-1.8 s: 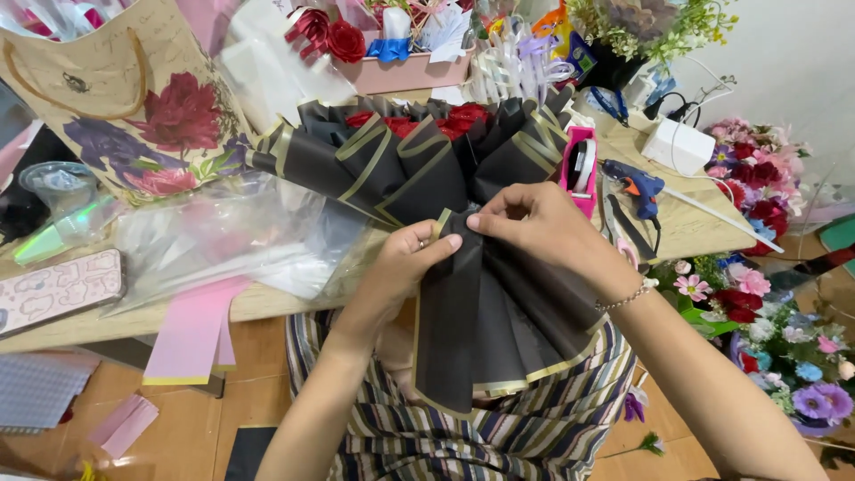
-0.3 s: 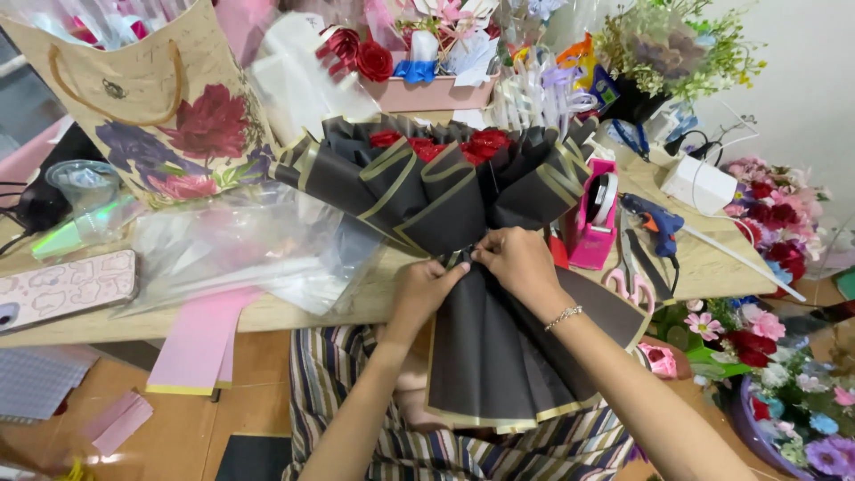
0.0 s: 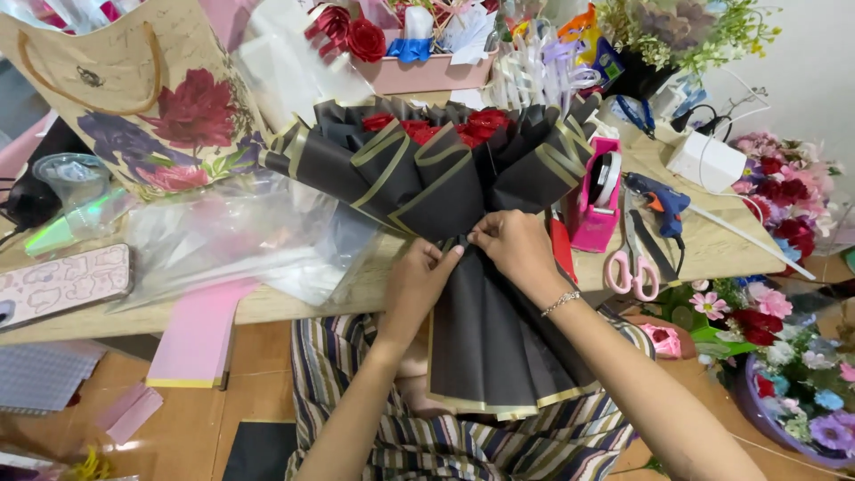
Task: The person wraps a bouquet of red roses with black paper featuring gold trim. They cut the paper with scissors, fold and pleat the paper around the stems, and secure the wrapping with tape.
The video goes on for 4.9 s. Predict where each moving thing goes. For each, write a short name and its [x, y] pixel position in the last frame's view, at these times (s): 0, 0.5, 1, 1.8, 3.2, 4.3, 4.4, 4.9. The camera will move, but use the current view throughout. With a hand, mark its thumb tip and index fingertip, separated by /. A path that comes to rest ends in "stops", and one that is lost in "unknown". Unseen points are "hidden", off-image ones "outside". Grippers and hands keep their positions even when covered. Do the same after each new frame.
pleated black paper sheet with gold trim: [464, 329] [471, 327] [470, 326] [473, 330] [481, 332] stops
red rose bouquet in black wrapping: [454, 194] [460, 192] [460, 189] [461, 193] [468, 192] stops
left hand: [460, 249]/[441, 263] [471, 252]/[481, 251] [484, 268]/[485, 258] [487, 265]/[484, 247] [493, 268]/[488, 245] [488, 269]/[489, 248] stops
right hand: [478, 234]/[476, 235] [483, 232]/[480, 231] [484, 232]/[485, 227] [509, 245]/[480, 240] [516, 414]/[510, 403] [592, 371]/[589, 371] [647, 300]/[644, 296] [614, 207]/[615, 211]

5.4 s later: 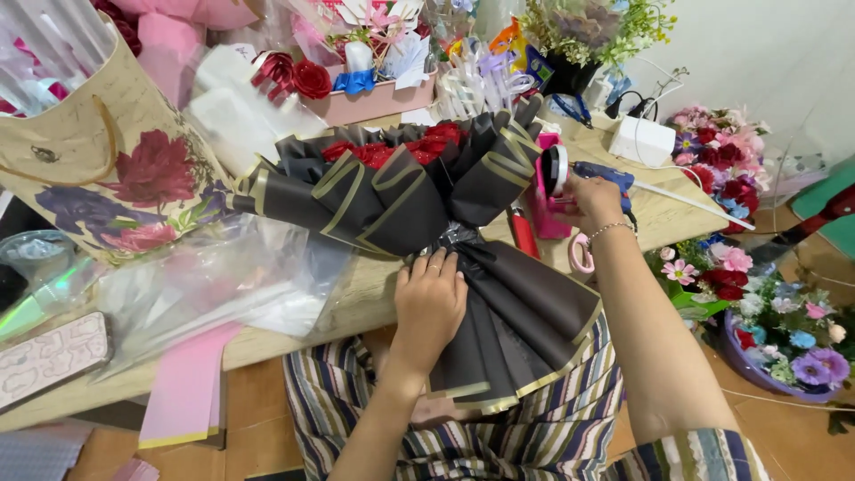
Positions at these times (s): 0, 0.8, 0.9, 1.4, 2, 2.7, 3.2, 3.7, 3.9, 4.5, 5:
strip of clear tape: hidden [567, 194] [569, 193] [572, 196] [572, 204] [566, 216] [569, 235] [574, 217] [573, 212] [572, 208] [578, 212]
right hand: [558, 185]/[562, 188] [585, 218]/[591, 209] [587, 224]/[588, 210] [591, 242]/[581, 219] [590, 249]/[595, 258] [578, 253]/[583, 261] [569, 266]/[567, 267] [574, 237]/[576, 236] [564, 232]/[571, 226] [571, 225]/[576, 233] [583, 220]/[585, 216]

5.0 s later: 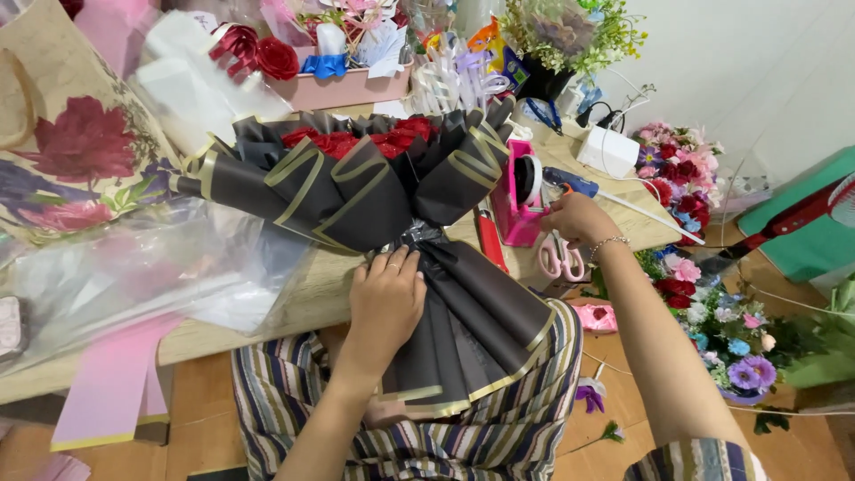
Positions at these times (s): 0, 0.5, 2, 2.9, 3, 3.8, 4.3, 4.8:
strip of clear tape: [541, 218] [481, 267] [434, 286] [411, 270] [399, 263] [390, 239] [396, 241] [399, 240]
left hand: [418, 274]/[418, 253] [422, 270]/[413, 250] [417, 271]/[412, 254] [416, 267]/[411, 252] [414, 267]/[410, 255] [414, 267]/[404, 242] [414, 268]/[407, 245] [417, 270]/[410, 247]
right hand: [545, 226]/[548, 222] [485, 254]/[479, 262] [426, 279]/[441, 275] [415, 265]/[424, 268] [399, 264]/[412, 265] [409, 235]/[392, 239] [413, 235]/[401, 237] [415, 234]/[402, 238]

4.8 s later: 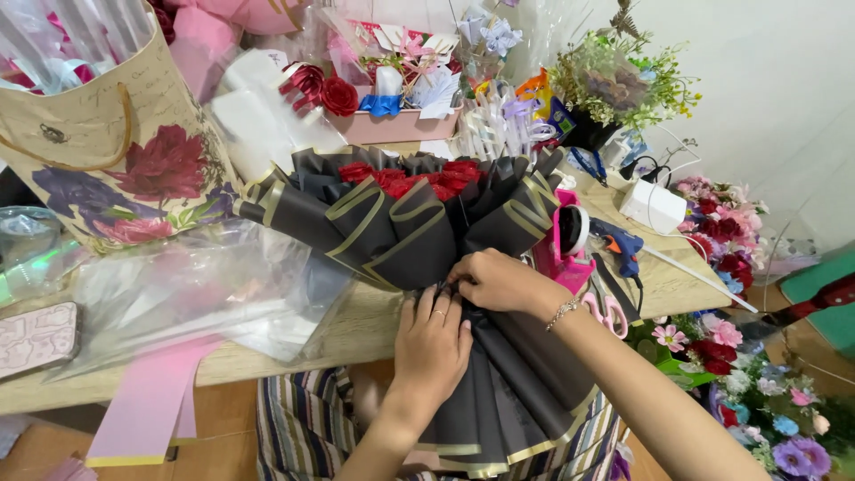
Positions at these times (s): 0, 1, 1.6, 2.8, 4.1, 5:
pleated black paper sheet with gold trim: [457, 387] [457, 389] [456, 389] [453, 390] [442, 372] [442, 370]
strip of clear tape: [448, 287] [445, 286] [449, 287] [448, 286] [423, 293] [412, 295]
left hand: [465, 321]/[458, 296] [461, 322]/[458, 306] [462, 321]/[458, 301] [463, 322]/[458, 299] [416, 298]/[415, 301] [395, 300]/[402, 305]
right hand: [465, 283]/[449, 285] [463, 287]/[451, 285] [483, 288]/[486, 296] [485, 306]/[457, 295] [453, 300]/[434, 306] [456, 305]/[431, 304]

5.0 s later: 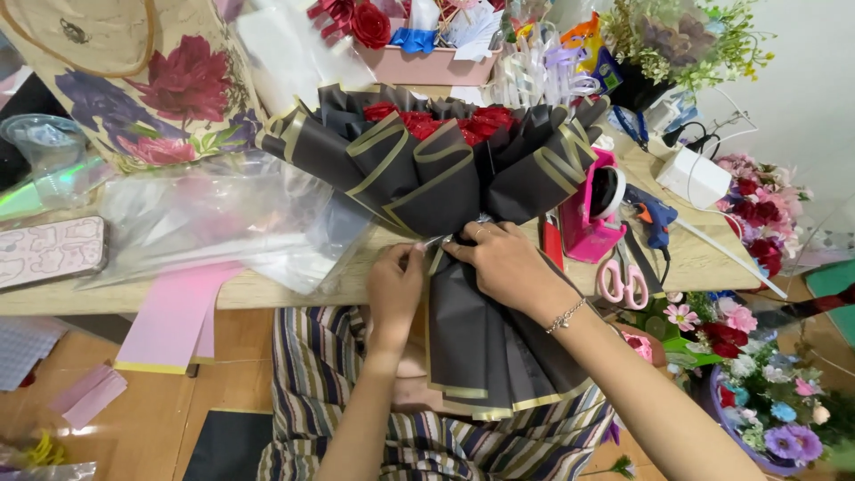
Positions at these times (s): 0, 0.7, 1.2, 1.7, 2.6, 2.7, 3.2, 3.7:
pleated black paper sheet with gold trim: [460, 318] [461, 319] [462, 317] [483, 315] [481, 318] [476, 324] [462, 321] [458, 318]
red rose bouquet in black wrapping: [464, 187] [461, 188] [471, 188] [496, 186] [489, 189] [489, 189] [470, 187] [471, 187]
left hand: [417, 245]/[423, 251] [425, 247]/[424, 251] [426, 246]/[416, 260] [418, 270]/[391, 299] [470, 293]/[466, 283] [498, 286]/[490, 263] [492, 265]/[491, 243] [486, 261]/[489, 238]
right hand: [479, 257]/[453, 254] [478, 254]/[451, 253] [469, 254]/[447, 249] [506, 269]/[475, 245] [660, 413]/[655, 398] [569, 433]/[568, 412] [483, 381]/[473, 366] [482, 401]/[470, 398]

